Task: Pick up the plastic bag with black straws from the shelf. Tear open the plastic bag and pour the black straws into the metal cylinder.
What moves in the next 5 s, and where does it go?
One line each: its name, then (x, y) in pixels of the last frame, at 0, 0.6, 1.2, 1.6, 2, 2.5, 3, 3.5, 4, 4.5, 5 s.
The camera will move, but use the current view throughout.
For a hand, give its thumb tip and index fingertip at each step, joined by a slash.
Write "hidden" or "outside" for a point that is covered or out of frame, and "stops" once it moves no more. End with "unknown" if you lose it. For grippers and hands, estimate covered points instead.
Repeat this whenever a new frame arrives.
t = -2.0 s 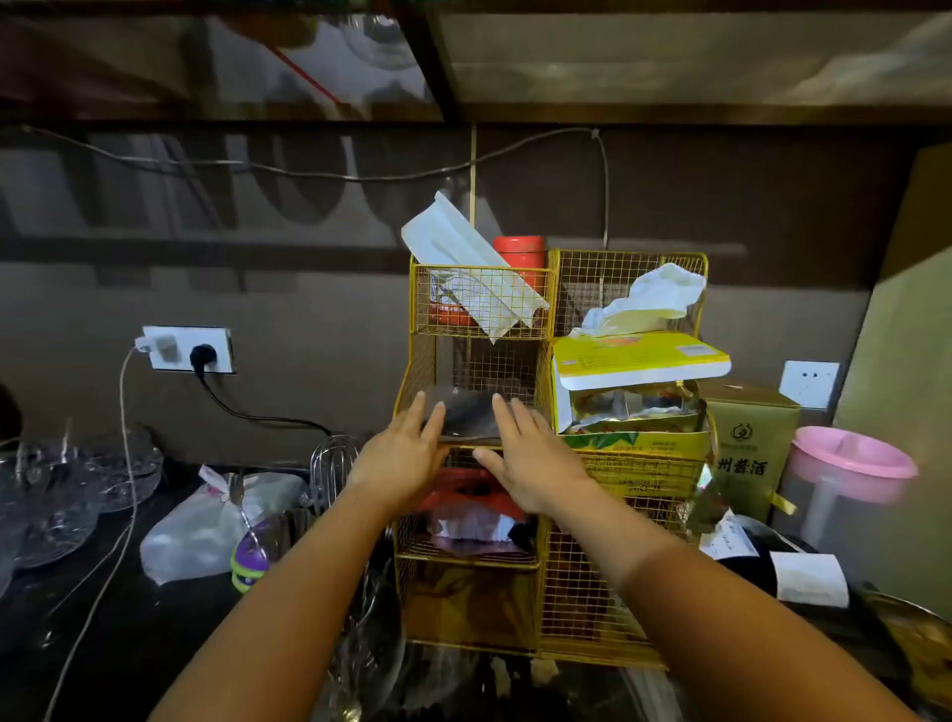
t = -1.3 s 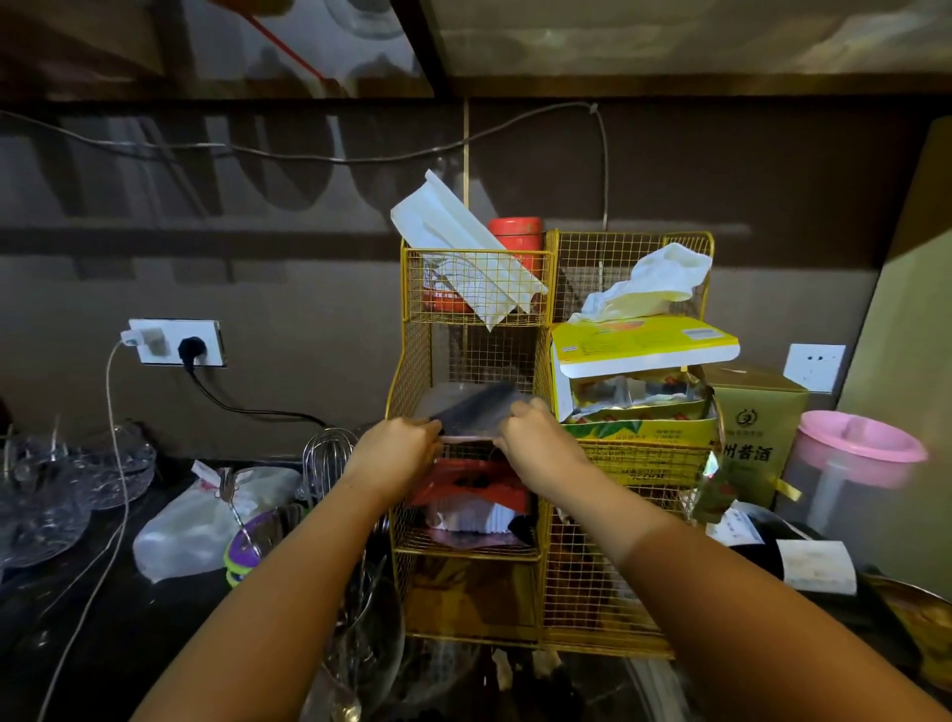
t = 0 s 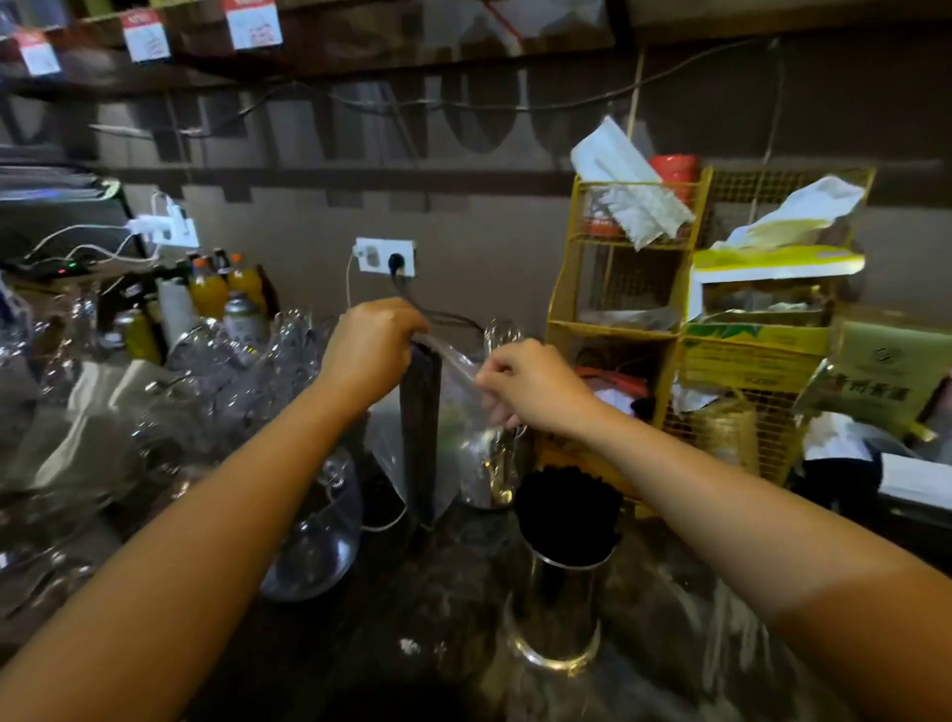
clear plastic zip bag: (428, 424) (435, 642) (451, 664) (468, 700) (480, 690) (502, 639) (479, 652) (507, 651) (485, 609) (611, 382) (678, 391)
bundle of black straws: (421, 432) (418, 662) (441, 713) outside (477, 715) (492, 639) (475, 661) (496, 646) (486, 632) (624, 406) (687, 397)
left hand: (398, 336)/(422, 328) (413, 535)/(426, 537) (461, 562)/(455, 618) (479, 591)/(481, 655) (472, 578)/(479, 635) (467, 569)/(469, 613) (413, 563)/(402, 571) (475, 614)/(475, 645) (495, 536)/(493, 537) (577, 267)/(574, 285) (615, 347)/(618, 364)
right hand: (485, 373)/(485, 398) (441, 593)/(442, 618) (441, 596)/(453, 621) (437, 630)/(445, 646) (447, 602)/(464, 629) (491, 565)/(507, 597) (546, 588)/(569, 588) (525, 587)/(540, 584) (562, 522)/(536, 525) (656, 553)/(586, 480) (691, 406)/(644, 380)

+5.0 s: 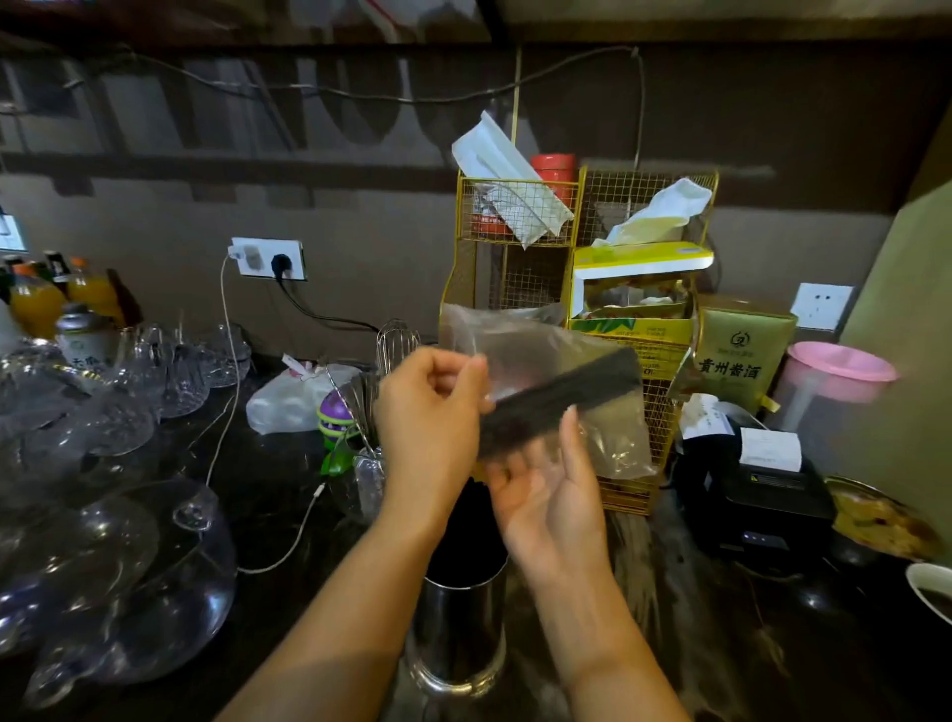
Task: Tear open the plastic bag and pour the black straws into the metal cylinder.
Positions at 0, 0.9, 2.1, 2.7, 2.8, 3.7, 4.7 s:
clear plastic zip bag: (547, 395) (481, 393) (470, 361) (335, 281) (288, 330) (306, 720) (311, 712)
bundle of black straws: (553, 402) (482, 386) (455, 492) hidden hidden hidden hidden
left hand: (482, 353)/(484, 372) (474, 401)/(480, 388) (435, 375)/(441, 374) (307, 282)/(314, 292) (262, 327)/(272, 339) outside/(276, 681) (392, 543)/(370, 464)
right hand: (560, 409)/(522, 384) (481, 414)/(490, 367) (501, 352)/(483, 340) (405, 272)/(396, 281) (362, 319)/(348, 340) (320, 721)/(342, 639) (427, 510)/(431, 448)

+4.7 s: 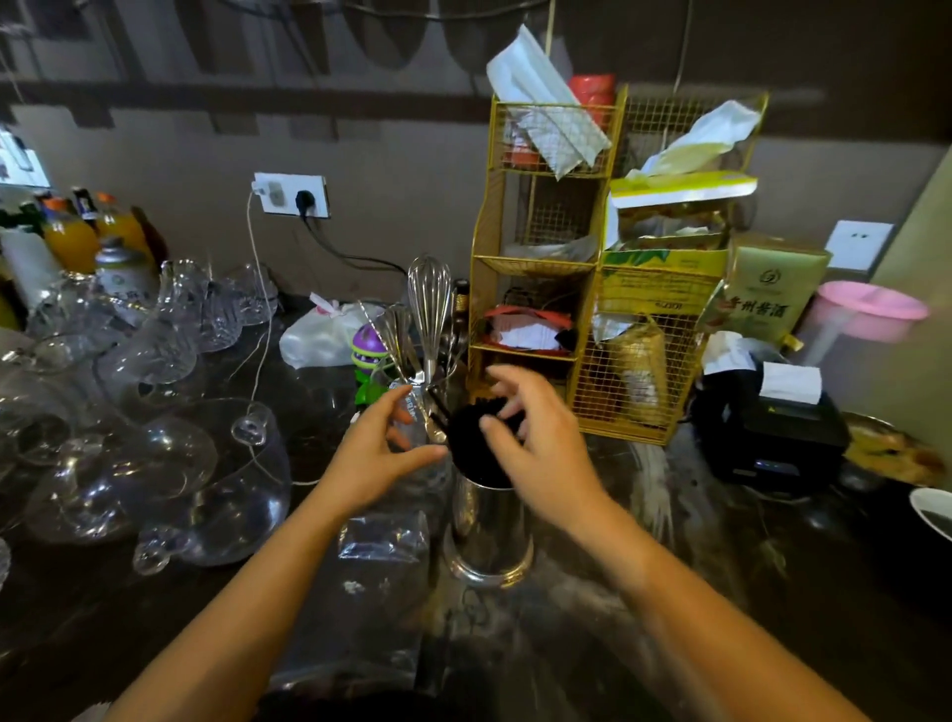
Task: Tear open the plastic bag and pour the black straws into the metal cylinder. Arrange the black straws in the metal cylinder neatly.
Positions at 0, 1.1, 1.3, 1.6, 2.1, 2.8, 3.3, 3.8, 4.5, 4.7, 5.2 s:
few black straws: (439, 414) (444, 286) (433, 267) (509, 306) (523, 355) hidden hidden hidden hidden hidden hidden
pair of black straws: hidden hidden (553, 404) (553, 404) (553, 404) (553, 404) (553, 404) (543, 408) (574, 341) (609, 283) (510, 293)
left hand: (439, 450)/(416, 382) (434, 225)/(436, 235) (392, 214)/(395, 219) (440, 349)/(441, 344) (522, 387)/(526, 388) (501, 456)/(489, 449) (521, 395)/(521, 378) (533, 412)/(530, 404) (552, 328)/(552, 320) (540, 354)/(530, 375) (483, 269)/(493, 261)
right hand: (479, 414)/(481, 360) (465, 371)/(460, 370) (501, 341)/(488, 333) (574, 263)/(577, 245) (521, 293)/(505, 283) (488, 439)/(489, 440) (554, 388)/(546, 359) (531, 417)/(534, 415) (572, 298)/(572, 298) (646, 236)/(650, 241) (572, 358)/(578, 348)

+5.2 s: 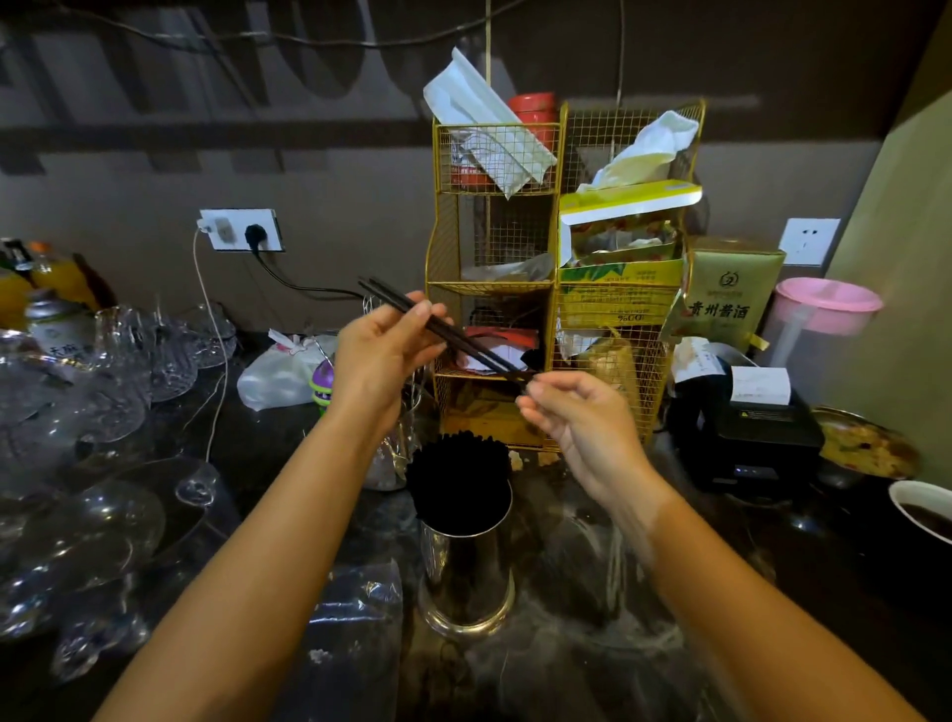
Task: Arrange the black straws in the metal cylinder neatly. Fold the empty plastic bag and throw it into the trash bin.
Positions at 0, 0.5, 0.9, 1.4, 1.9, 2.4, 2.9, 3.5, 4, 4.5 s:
clear plastic zip bag: (345, 643) (345, 643) (345, 643) (345, 643) (345, 643) (345, 643) (345, 643) (314, 660) (317, 631) (331, 644)
pair of black straws: (446, 332) (482, 378) hidden hidden hidden hidden hidden hidden hidden hidden
left hand: (424, 303)/(432, 294) (493, 378)/(499, 373) (497, 455)/(490, 449) (481, 486)/(476, 423) (439, 461)/(422, 386) (249, 689)/(281, 587) (234, 699)/(280, 633) outside/(306, 653) (272, 662)/(285, 672) (289, 661)/(278, 692)
right hand: (528, 390)/(533, 379) (497, 378)/(511, 318) (476, 425)/(464, 394) (459, 493)/(471, 431) (414, 470)/(432, 399) (337, 653)/(340, 556) outside/(375, 639) (382, 683)/(363, 636) (369, 625)/(375, 661) (385, 638)/(398, 655)

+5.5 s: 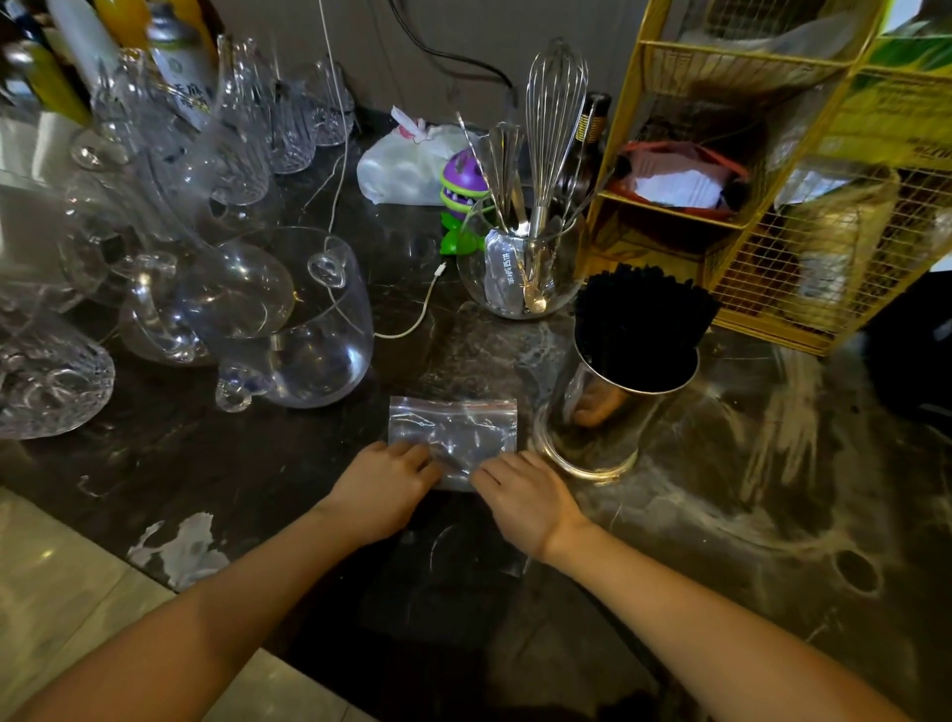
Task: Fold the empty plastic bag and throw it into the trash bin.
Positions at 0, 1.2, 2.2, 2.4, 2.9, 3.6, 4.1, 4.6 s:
clear plastic zip bag: (454, 439) (437, 435) (474, 454) (573, 488) outside outside outside outside
left hand: (417, 496)/(436, 468) (408, 444)/(374, 432) (428, 467)/(441, 452) (514, 501)/(526, 488) outside outside outside outside
right hand: (491, 537)/(477, 510) (476, 434)/(494, 416) (514, 466)/(534, 469) (615, 509)/(643, 518) outside outside outside outside

